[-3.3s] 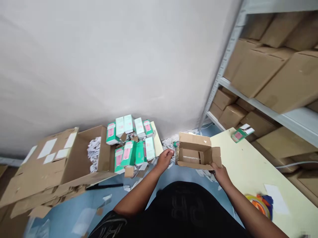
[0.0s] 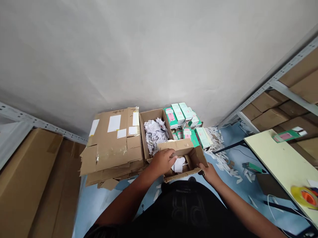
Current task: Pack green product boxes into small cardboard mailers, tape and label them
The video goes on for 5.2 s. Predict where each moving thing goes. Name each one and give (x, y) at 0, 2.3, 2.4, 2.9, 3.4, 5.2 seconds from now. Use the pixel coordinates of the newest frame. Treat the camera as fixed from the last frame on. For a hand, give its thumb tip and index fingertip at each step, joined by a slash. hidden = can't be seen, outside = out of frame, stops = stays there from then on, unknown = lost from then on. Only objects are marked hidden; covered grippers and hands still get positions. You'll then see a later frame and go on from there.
small cardboard mailer box: (181, 161) (293, 147) (293, 147) (293, 147) (293, 147) (286, 151)
green product box: (290, 135) (290, 131) (285, 129) (294, 122) (294, 148) (274, 155)
blue and orange tape dispenser: (306, 196) (295, 189) (294, 188) (302, 191) stops
crumpled white paper: (178, 165) (301, 143) (301, 143) (301, 143) (301, 143) (292, 147)
left hand: (176, 158)/(176, 156) (309, 130)/(305, 125) (301, 130)/(301, 125) (306, 114)/(307, 109) (307, 132)/(306, 127) (279, 141)/(277, 141)
right hand: (199, 164)/(200, 170) outside outside outside outside (301, 162)/(294, 163)

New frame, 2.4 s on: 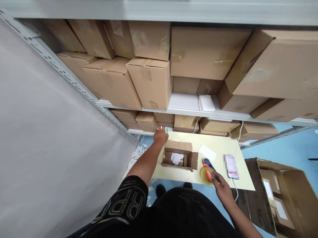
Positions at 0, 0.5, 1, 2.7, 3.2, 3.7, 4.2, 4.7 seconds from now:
small cardboard mailer box: (178, 157) (178, 157) (178, 157) (179, 160) (180, 171) (164, 222) outside outside
green product box: (164, 130) (160, 127) (178, 153) (178, 164) (183, 178) outside outside outside
crumpled white paper: (176, 159) (176, 159) (176, 159) (177, 157) (178, 169) (157, 232) outside outside
left hand: (168, 134)/(164, 128) (152, 127)/(149, 122) (167, 152)/(163, 144) (167, 166)/(167, 162) (170, 188)/(171, 184) outside unknown
right hand: (211, 176)/(211, 172) (198, 161)/(197, 159) (194, 154)/(189, 155) (191, 165)/(191, 168) (194, 167)/(194, 170) (177, 205)/(178, 207) outside outside

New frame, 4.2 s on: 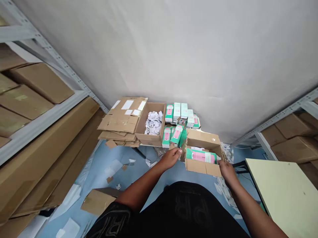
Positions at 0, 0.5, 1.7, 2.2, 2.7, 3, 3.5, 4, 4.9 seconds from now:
small cardboard mailer box: (202, 154) (179, 150) (169, 146) (175, 148) (226, 167) (263, 178) (295, 173) (314, 185) (315, 185)
green product box: (201, 157) (179, 152) (168, 148) (175, 151) (225, 171) (258, 183) (287, 175) (304, 185) (305, 181)
crumpled white paper: (197, 149) (175, 146) (167, 140) hidden hidden hidden hidden hidden hidden
crumpled white paper: hidden hidden (151, 112) (167, 138) (221, 163) (254, 174) (284, 168) (303, 179) (309, 183)
right hand: (219, 160)/(217, 164) (194, 151)/(192, 154) (181, 149)/(181, 155) (188, 156)/(186, 160) (240, 185)/(233, 183) (281, 202)/(269, 199) outside/(301, 195) outside outside

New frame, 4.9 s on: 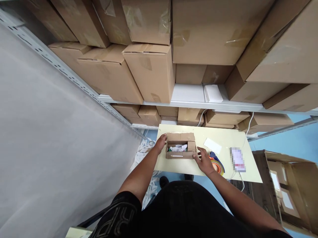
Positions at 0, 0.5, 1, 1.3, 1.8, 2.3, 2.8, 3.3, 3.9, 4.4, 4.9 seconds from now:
blue and orange tape dispenser: (216, 164) (216, 164) (214, 165) (214, 161) (195, 156) (187, 159) (182, 154) (183, 149) (186, 150) (184, 149) (187, 147)
left hand: (165, 134)/(168, 135) (171, 151)/(173, 148) (170, 160)/(173, 158) (184, 161)/(184, 166) (185, 151)/(186, 157) (173, 156)/(174, 160) (170, 151)/(171, 156) (158, 147)/(158, 152) (164, 147)/(166, 150) (174, 159)/(173, 142) (177, 155)/(176, 140)
right hand: (195, 156)/(196, 147) (199, 156)/(201, 151) (215, 164)/(217, 162) (218, 162)/(218, 153) (201, 160)/(197, 146) (192, 162)/(186, 151) (188, 158)/(184, 148) (192, 155)/(186, 142) (193, 153)/(187, 142) (193, 151)/(186, 142) (197, 147)/(188, 140)

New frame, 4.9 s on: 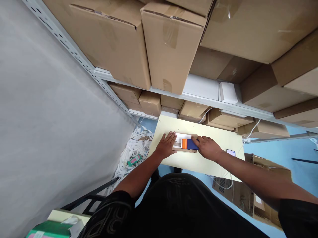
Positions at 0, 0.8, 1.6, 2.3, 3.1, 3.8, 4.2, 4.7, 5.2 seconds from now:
blue and orange tape dispenser: (190, 144) (212, 144) (210, 151) (210, 155) (207, 156) (202, 163) (211, 174) (217, 170) (205, 177)
left hand: (177, 151)/(177, 136) (177, 150)/(178, 135) (175, 151)/(173, 134) (171, 150)/(170, 142) (171, 141)/(170, 141) (202, 155)/(198, 163) (204, 163)/(199, 167) (213, 158)/(211, 161) (204, 147)/(204, 146)
right hand: (200, 146)/(192, 137) (218, 148)/(212, 137) unknown

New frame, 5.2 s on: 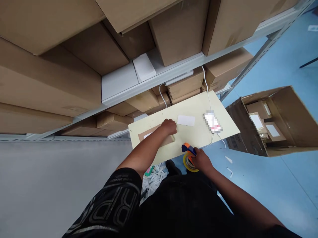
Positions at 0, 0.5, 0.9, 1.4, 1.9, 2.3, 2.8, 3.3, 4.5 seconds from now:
small cardboard mailer box: (155, 138) (154, 137) (155, 142) (149, 147) (148, 142) (149, 140) (146, 137) (150, 135) (148, 139)
blue and orange tape dispenser: (190, 157) (183, 159) (178, 162) (167, 144) (178, 163) (171, 152) (170, 141) (166, 143) hidden
left hand: (175, 130)/(174, 130) (171, 129)/(173, 127) (147, 146)/(148, 138) (153, 164)/(151, 147) (158, 155)/(151, 140) (160, 155)/(152, 141) (148, 147)/(141, 134) (156, 155)/(146, 142) (157, 155)/(152, 142)
right hand: (194, 156)/(194, 150) (186, 158)/(185, 154) (180, 161)/(179, 155) (169, 144)/(169, 140) (181, 162)/(177, 154) (174, 150)/(172, 146) (175, 142)/(172, 136) (169, 145)/(169, 140) unknown

